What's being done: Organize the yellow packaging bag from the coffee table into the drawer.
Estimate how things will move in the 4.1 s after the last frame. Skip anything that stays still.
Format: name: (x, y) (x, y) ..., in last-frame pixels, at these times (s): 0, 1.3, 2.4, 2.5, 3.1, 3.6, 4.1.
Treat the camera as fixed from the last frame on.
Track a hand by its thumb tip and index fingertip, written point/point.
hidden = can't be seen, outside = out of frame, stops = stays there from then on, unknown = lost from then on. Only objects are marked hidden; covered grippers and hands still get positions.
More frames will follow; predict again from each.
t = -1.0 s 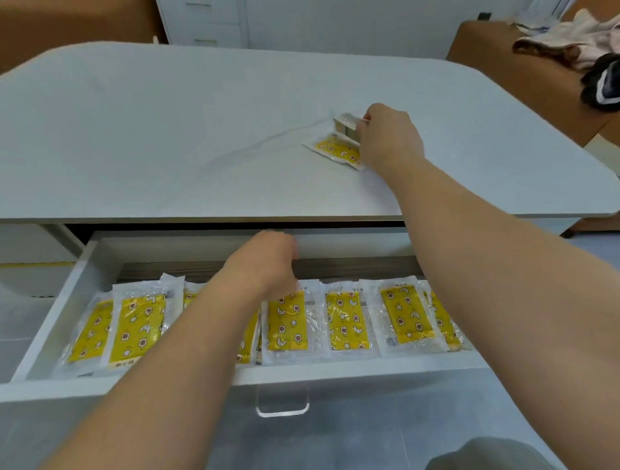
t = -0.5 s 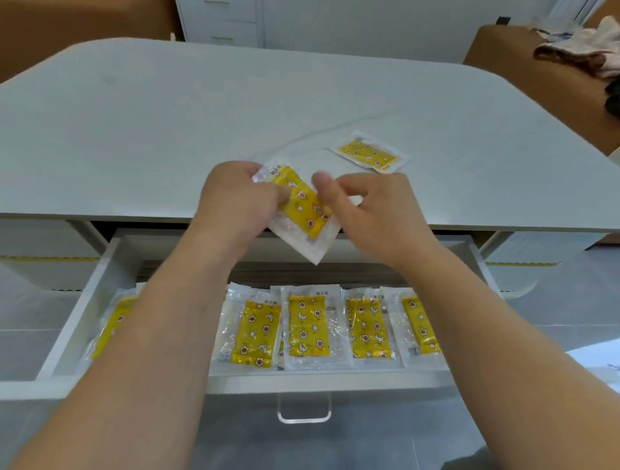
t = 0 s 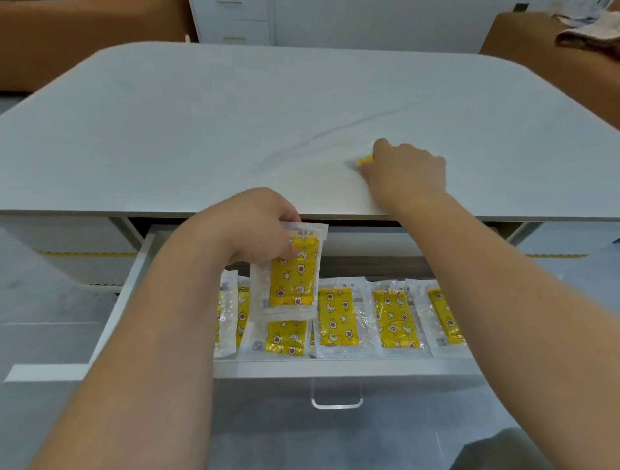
yellow packaging bag: (294, 271) (266, 318) (271, 338) (271, 338) hidden hidden hidden
yellow packaging bag: (366, 161) (378, 330) (378, 334) (378, 335) hidden hidden hidden
white drawer with metal handle: (334, 363) (334, 363) (338, 363) (338, 357) (333, 286) (330, 259) (328, 251)
left hand: (300, 251)/(304, 239) (275, 298)/(268, 276) (322, 405)/(338, 333) (322, 397)/(340, 326) (320, 291)/(330, 200) (321, 239)/(313, 194) (312, 225)/(303, 194)
right hand: (375, 156)/(386, 156) (338, 291)/(362, 303) (382, 404)/(372, 362) (382, 393)/(371, 345) (363, 284)/(383, 189) (358, 241)/(390, 207) (361, 221)/(396, 204)

